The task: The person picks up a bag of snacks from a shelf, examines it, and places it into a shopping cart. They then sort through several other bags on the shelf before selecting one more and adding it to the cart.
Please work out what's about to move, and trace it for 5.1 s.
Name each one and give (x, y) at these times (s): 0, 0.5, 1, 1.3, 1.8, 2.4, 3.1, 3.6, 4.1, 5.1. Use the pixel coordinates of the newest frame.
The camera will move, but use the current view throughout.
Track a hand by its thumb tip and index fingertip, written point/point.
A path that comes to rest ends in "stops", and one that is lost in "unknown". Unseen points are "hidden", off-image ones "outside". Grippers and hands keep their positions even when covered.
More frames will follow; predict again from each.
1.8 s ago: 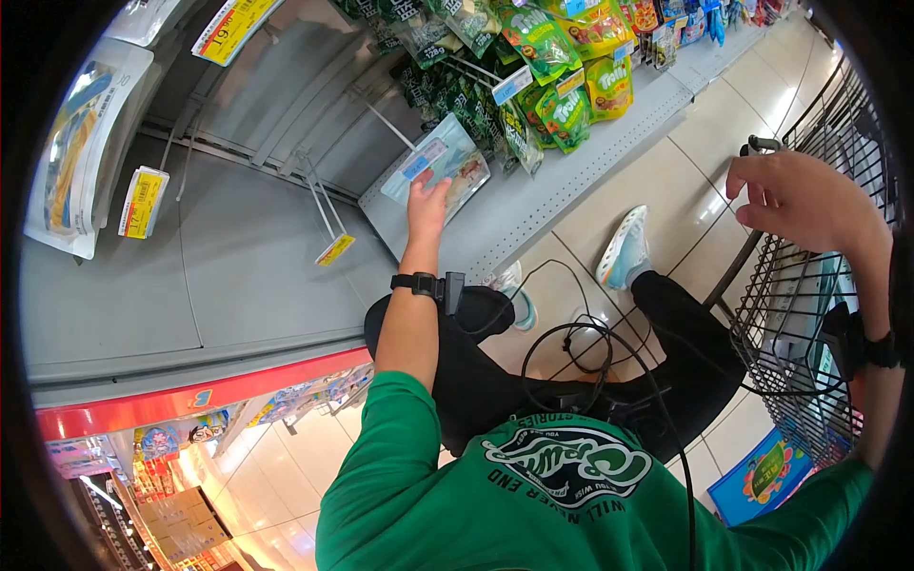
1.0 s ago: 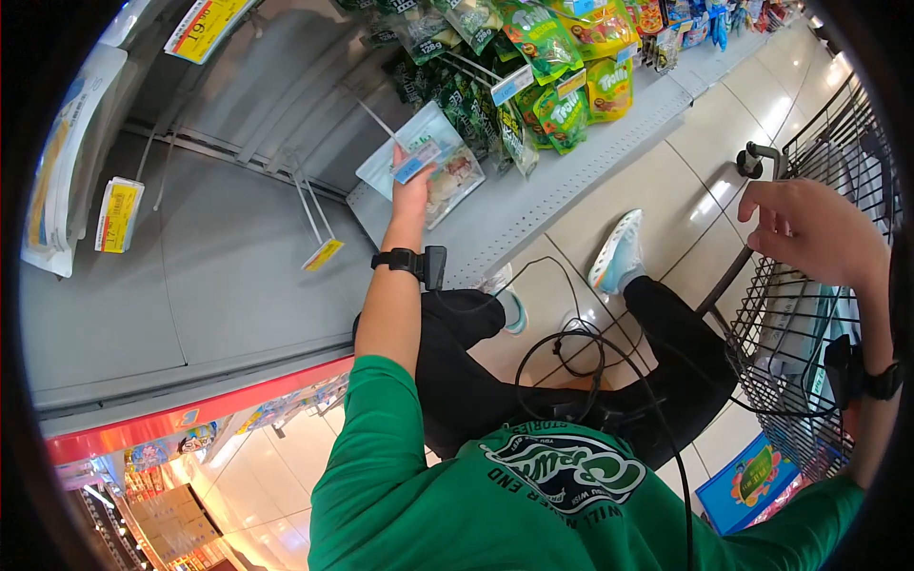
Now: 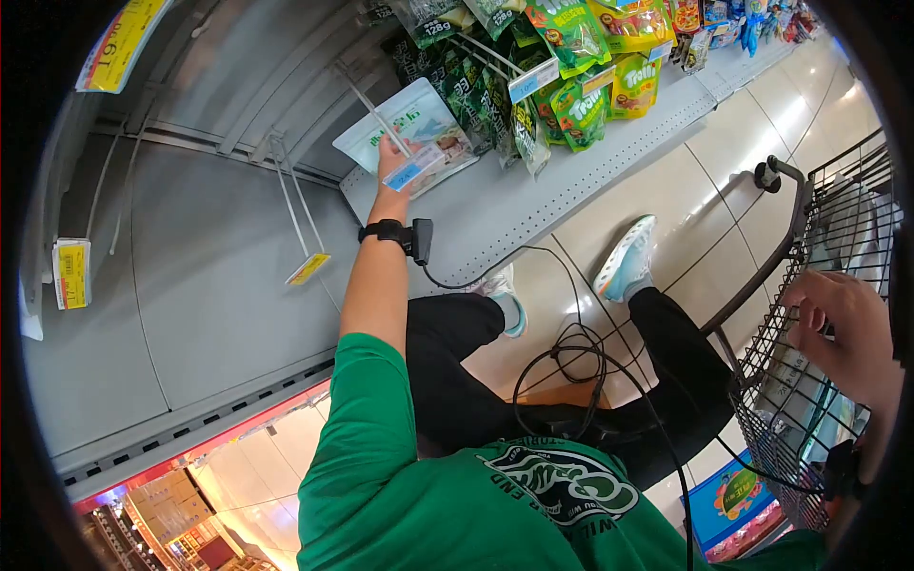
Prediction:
light blue West Queen snack pouch: (407, 141) (402, 128) (394, 129) (395, 130) (390, 122) (382, 120) (420, 141) (498, 276) (513, 231) (466, 223)
left hand: (403, 134)/(399, 125) (432, 131)/(399, 108) (426, 110)/(430, 112) (409, 98)/(421, 104) (407, 105)/(410, 110) (427, 89)/(410, 103) (418, 145)/(416, 159) (487, 258)/(479, 261) (475, 222)/(484, 223) (405, 210)/(406, 211)

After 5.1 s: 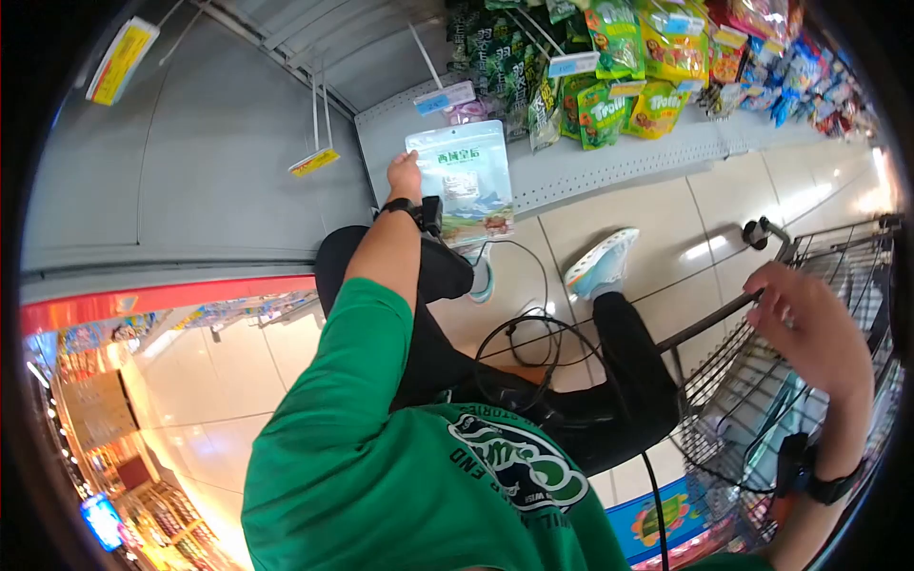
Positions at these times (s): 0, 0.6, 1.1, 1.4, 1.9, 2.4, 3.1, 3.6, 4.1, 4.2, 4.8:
light blue West Queen snack pouch: (464, 181) (439, 173) stops
left hand: (414, 150)/(415, 152) (419, 182)/(400, 180) (459, 186)/(443, 173) (473, 188)/(460, 181) (553, 288)/(564, 265) (621, 316)/(624, 309) (643, 320)/(656, 301) (647, 332)/(662, 311) stops
right hand: (761, 316)/(764, 295) (762, 311)/(760, 288) (761, 315)/(757, 289) (762, 312)/(759, 288) (761, 309)/(760, 288) (849, 281)/(844, 265) (850, 419)/(855, 421) (853, 419)/(854, 435) (788, 386)/(786, 386) (781, 386)/(782, 396) (787, 417)/(785, 423)

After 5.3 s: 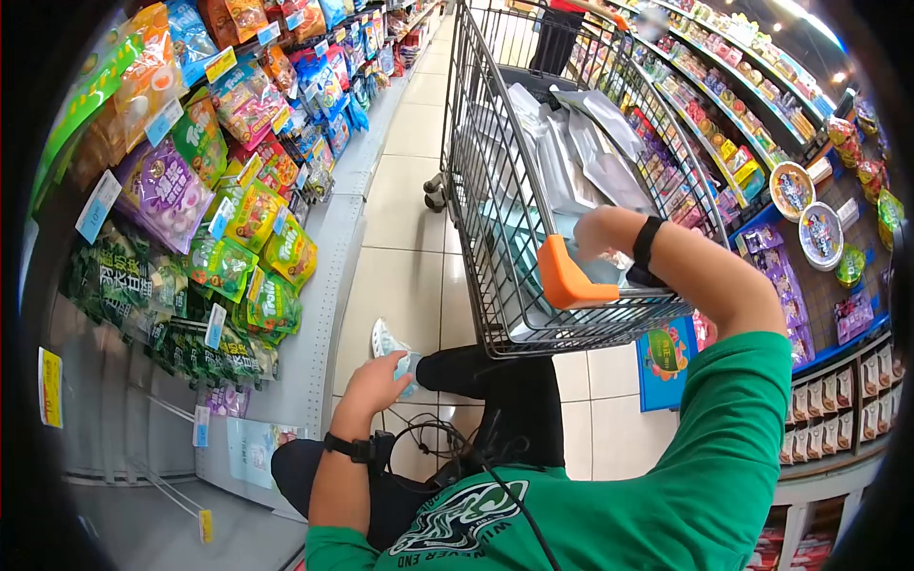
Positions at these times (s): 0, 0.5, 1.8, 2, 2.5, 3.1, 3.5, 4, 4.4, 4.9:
light blue West Queen snack pouch: (596, 260) (610, 235) (252, 117) (239, 308) (288, 371) (270, 313) (266, 293) (271, 292) (271, 293) (264, 299)
left hand: (409, 376)/(402, 355) (405, 377)/(397, 356) (273, 373)/(268, 298) (234, 349)/(265, 302) (302, 342)/(347, 324) (304, 333)/(342, 305) (258, 370)/(285, 329) (260, 357)/(289, 319) (255, 351)/(283, 315) (246, 366)/(271, 329)
right hand: (587, 261)/(600, 251) (603, 217)/(613, 212) (492, 18)/(440, 62) (254, 323)/(283, 315) (265, 295)/(235, 220) (279, 218)/(296, 206) (264, 223)/(280, 221) (268, 229)/(286, 222) (280, 229)/(288, 221) (284, 234)/(302, 229)

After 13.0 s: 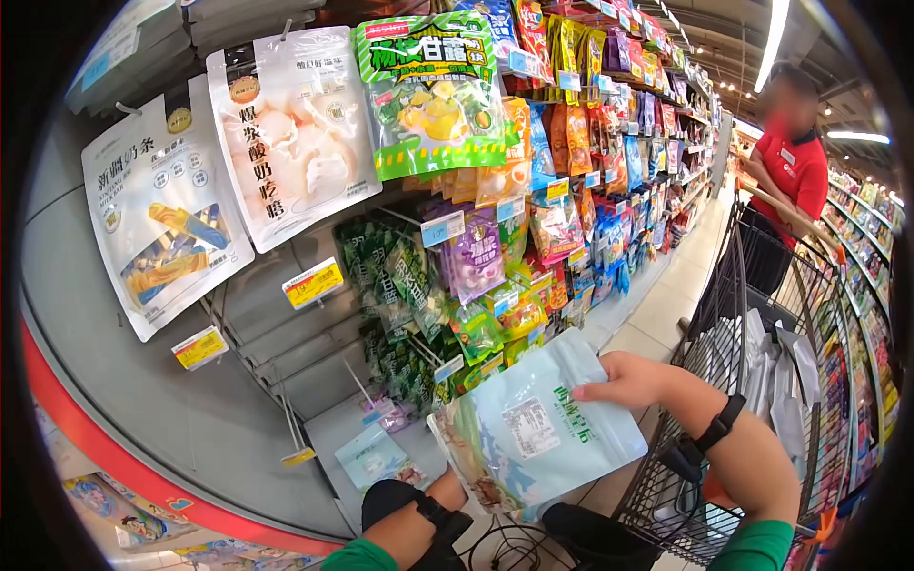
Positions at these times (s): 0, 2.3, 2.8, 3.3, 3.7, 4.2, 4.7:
light blue West Queen snack pouch: (537, 425) (553, 434) (563, 438) (557, 444) stops
right hand: (577, 395)/(583, 397) (581, 374)/(581, 375) (582, 373)/(586, 373) (582, 371)/(585, 365) stops

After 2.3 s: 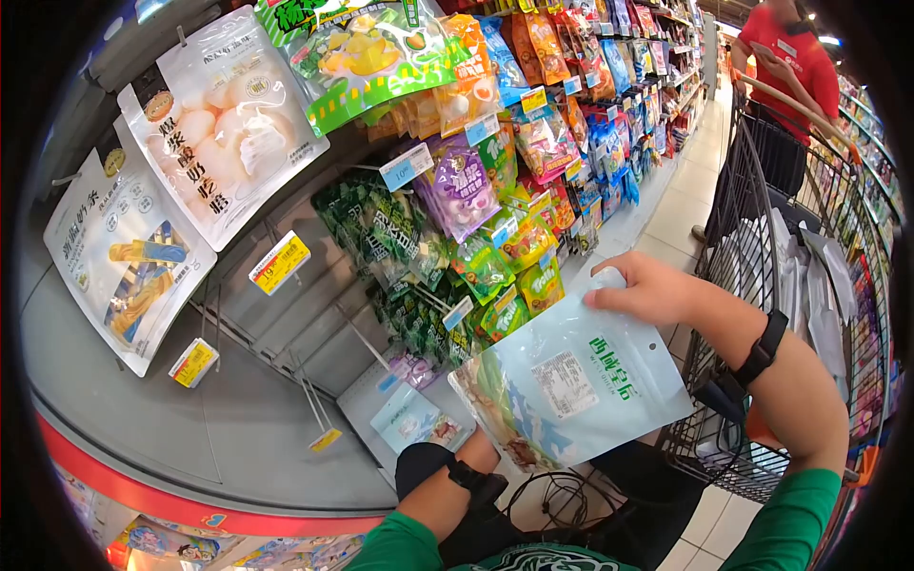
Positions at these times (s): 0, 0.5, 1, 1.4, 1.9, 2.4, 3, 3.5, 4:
light blue West Queen snack pouch: (568, 378) (580, 381) (580, 383) (579, 384) (579, 384) (579, 384) (589, 398) stops
right hand: (589, 303)/(592, 303) (592, 301)/(598, 299) (592, 299)/(596, 290) (594, 305)/(592, 287) (594, 304)/(594, 285) (593, 302)/(597, 288) (612, 337)/(618, 324) (608, 338)/(617, 328) (606, 338)/(614, 331)

